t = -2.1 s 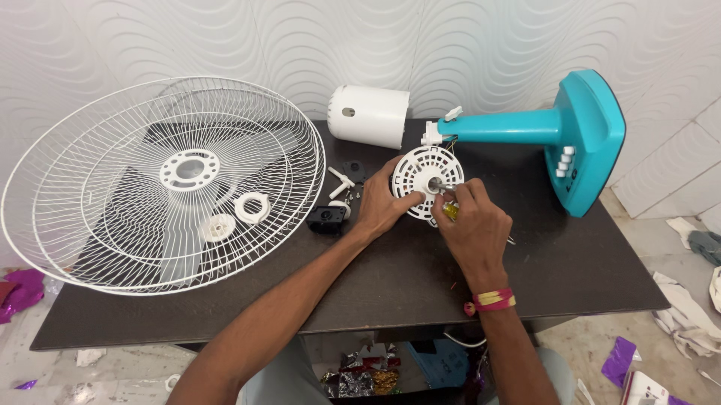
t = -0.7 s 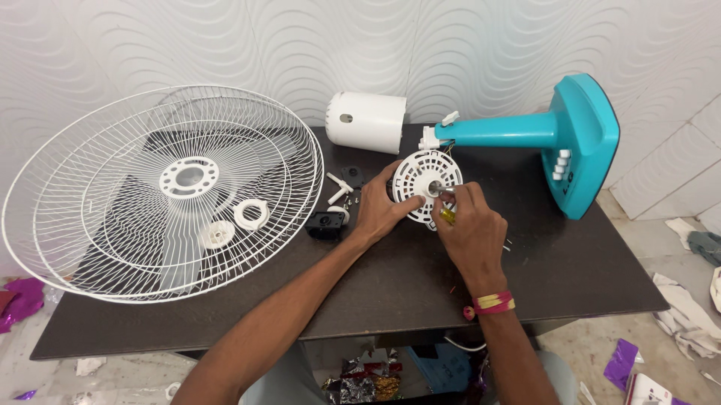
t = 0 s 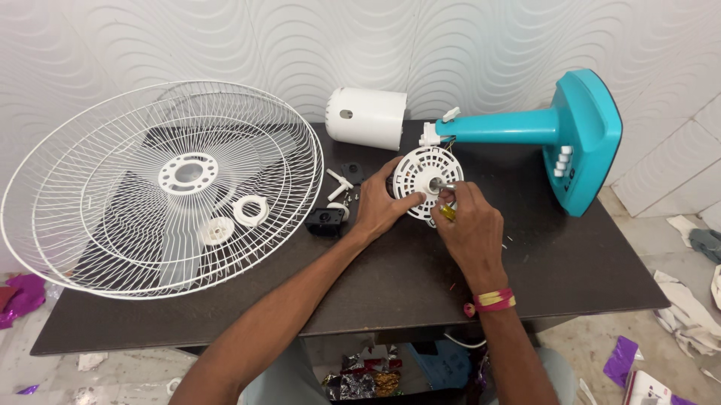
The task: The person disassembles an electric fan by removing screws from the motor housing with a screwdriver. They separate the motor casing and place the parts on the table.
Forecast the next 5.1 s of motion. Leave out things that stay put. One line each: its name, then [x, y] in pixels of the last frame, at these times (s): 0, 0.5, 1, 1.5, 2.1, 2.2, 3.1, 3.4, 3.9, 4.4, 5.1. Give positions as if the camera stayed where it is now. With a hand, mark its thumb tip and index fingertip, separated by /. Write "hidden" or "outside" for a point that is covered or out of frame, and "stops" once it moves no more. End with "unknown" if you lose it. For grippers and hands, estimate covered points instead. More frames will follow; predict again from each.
yellow-handled screwdriver: [447, 210] [476, 208] [476, 229] [467, 227] [479, 219] [479, 220] [482, 223] [512, 214] [515, 222] [503, 222] [487, 216]
round white slotted motor plate: [428, 182] [429, 183] [431, 182] [434, 180] [435, 180] [432, 183] [442, 183] [449, 189] [432, 177] [380, 131] [400, 175]
left hand: [420, 197]/[404, 159] [422, 198]/[403, 160] [426, 199]/[400, 159] [429, 199]/[400, 157] [431, 191]/[421, 168] [426, 184]/[423, 177] [425, 183]/[430, 171] [428, 184]/[436, 183] [406, 164]/[422, 167] [375, 149]/[366, 129] [389, 154]/[394, 140]
right hand: [439, 203]/[449, 192] [465, 188]/[467, 179] [459, 198]/[464, 195] [453, 197]/[457, 193] [455, 188]/[465, 187] [455, 188]/[465, 187] [462, 189]/[469, 185] [492, 179]/[503, 181] [511, 185]/[517, 181] [502, 183]/[501, 181] [480, 188]/[471, 180]

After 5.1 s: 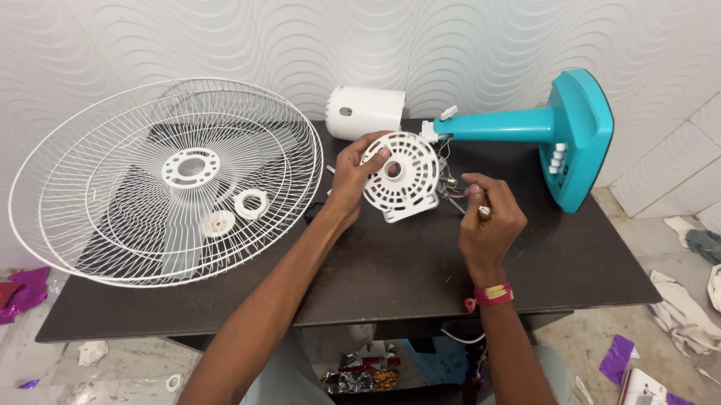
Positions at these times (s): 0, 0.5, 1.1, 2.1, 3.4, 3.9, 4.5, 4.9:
yellow-handled screwdriver: [483, 211] [477, 211] [478, 211] hidden [386, 128] [410, 101] [404, 135] [391, 142]
round white slotted motor plate: [399, 172] [311, 138] [284, 128] [296, 94] [295, 37] [347, 67] [384, 136] [376, 137]
white cylindrical motor cover: [365, 113] [365, 113] [365, 113] [368, 112] [328, 98] stops
left hand: [388, 151]/[393, 138] [298, 145]/[270, 116] [277, 147]/[248, 118] [317, 159]/[284, 121] [341, 144]/[296, 95] [354, 143]/[343, 108] [376, 151]/[373, 148] [367, 143]/[370, 154]
right hand: [477, 184]/[468, 176] [474, 188]/[465, 179] [475, 188]/[466, 178] [405, 108]/[404, 112] [380, 143]/[364, 123] [398, 111]/[390, 104] [406, 148]/[388, 146] [390, 150]/[393, 144]

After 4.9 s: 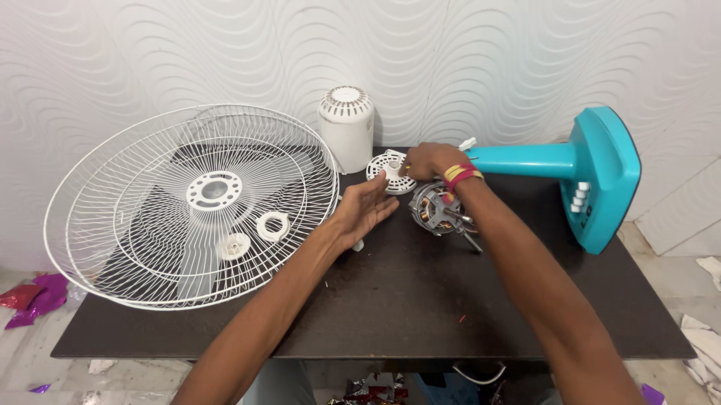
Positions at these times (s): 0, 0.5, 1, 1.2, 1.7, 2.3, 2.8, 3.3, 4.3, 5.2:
yellow-handled screwdriver: [407, 168] [415, 148] [365, 173] [366, 196] [376, 219] [378, 223] [377, 222] [375, 222] [448, 251] [436, 280]
left hand: [382, 171]/[385, 180] [375, 165]/[374, 152] [367, 205]/[369, 189] [368, 222]/[371, 212] [361, 224]/[363, 212] [361, 220]/[363, 213] [361, 222]/[363, 214] [363, 224]/[365, 214] [369, 228]/[373, 215] [392, 250]/[404, 208]
right hand: [405, 176]/[409, 170] [411, 170]/[404, 163] [364, 187]/[365, 175] [366, 210]/[365, 194] [364, 223]/[371, 215] [369, 228]/[370, 217] [370, 227]/[371, 217] [370, 224]/[369, 216] [417, 235]/[434, 245] [411, 259]/[411, 247]

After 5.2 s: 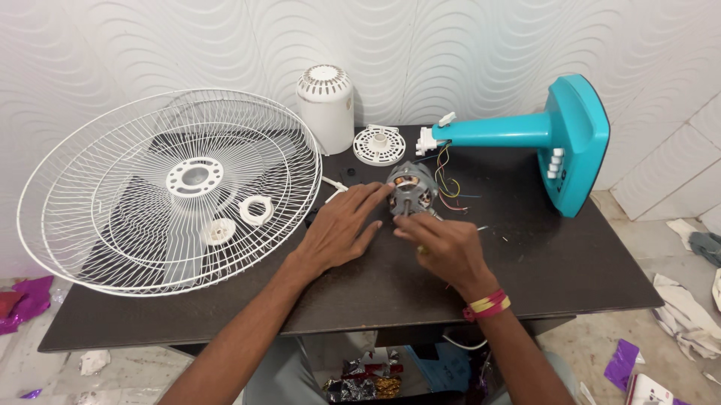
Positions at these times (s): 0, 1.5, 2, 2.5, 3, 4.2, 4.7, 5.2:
yellow-handled screwdriver: [424, 250] [482, 199] [482, 205] [440, 205] [416, 186] [426, 179] [469, 167] [469, 163]
grey metal fan motor: [411, 189] [402, 193] [401, 194] [392, 187] [371, 171] [363, 165] stops
left hand: [380, 224]/[389, 181] [394, 256]/[401, 198] [389, 263]/[401, 199] [388, 253]/[391, 192] [379, 228]/[365, 177] [378, 221]/[377, 192] [377, 221]/[379, 206] [377, 223]/[379, 211]
right hand: [399, 232]/[399, 220] [470, 201]/[478, 198] [447, 207]/[455, 181] [415, 206]/[420, 175] [397, 188]/[399, 159] [410, 174]/[414, 156] [457, 166]/[478, 134] [457, 169]/[474, 122]

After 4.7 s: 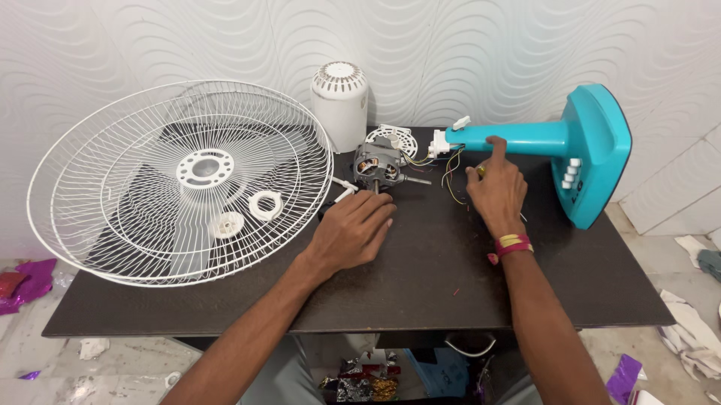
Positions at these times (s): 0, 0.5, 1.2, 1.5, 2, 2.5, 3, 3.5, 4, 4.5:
yellow-handled screwdriver: [481, 171] [481, 167] [499, 194] [484, 215] [452, 206] [422, 199] [441, 194] [430, 203] [430, 202] [438, 202]
teal fan stand: [569, 145] [566, 141] [560, 150] [533, 160] [515, 166] stops
white wing knob: [461, 123] [459, 121] [462, 169] [439, 193] [406, 197] [402, 194] [404, 189] [404, 190] [403, 195] [404, 204]
left hand: [387, 222]/[390, 207] [387, 224]/[390, 212] [389, 229]/[390, 218] [400, 240]/[398, 215] [407, 244]/[390, 197] [407, 241]/[383, 203] [402, 238]/[393, 192] [403, 236]/[392, 198] [406, 241]/[386, 193] [410, 252]/[387, 200]
right hand: [469, 170]/[491, 139] [468, 173]/[488, 126] [479, 199]/[493, 168] [461, 226]/[470, 187] [419, 204]/[422, 191] [399, 202]/[399, 186] [420, 186]/[427, 177] [412, 196]/[406, 182] [428, 199]/[410, 188] [400, 201]/[437, 210]

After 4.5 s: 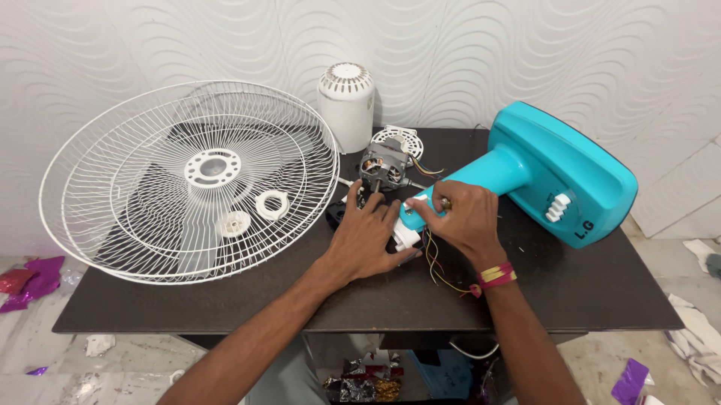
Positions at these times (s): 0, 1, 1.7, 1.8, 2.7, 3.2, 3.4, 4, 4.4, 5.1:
yellow-handled screwdriver: [446, 204] [438, 207] [440, 205] [439, 208] [442, 203] [442, 201] [449, 199] [434, 209] [431, 203] [440, 197]
white wing knob: [412, 205] [413, 197] [409, 188] [409, 187] [411, 194] [414, 197] [412, 195] [410, 189] stops
left hand: [417, 253]/[394, 200] [414, 247]/[404, 202] [405, 240]/[413, 214] [406, 241]/[413, 215] [408, 250]/[406, 209] [409, 250]/[401, 193] [407, 248]/[403, 192] [409, 234]/[396, 186] [409, 239]/[393, 197] [407, 241]/[396, 196]
right hand: [408, 202]/[445, 212] [412, 211]/[416, 191] [422, 205]/[417, 180] [417, 204]/[413, 177] [415, 198]/[420, 189] [428, 190]/[419, 179] [428, 190]/[432, 183] [406, 209]/[412, 181] [419, 193]/[416, 174] [420, 190]/[424, 177]

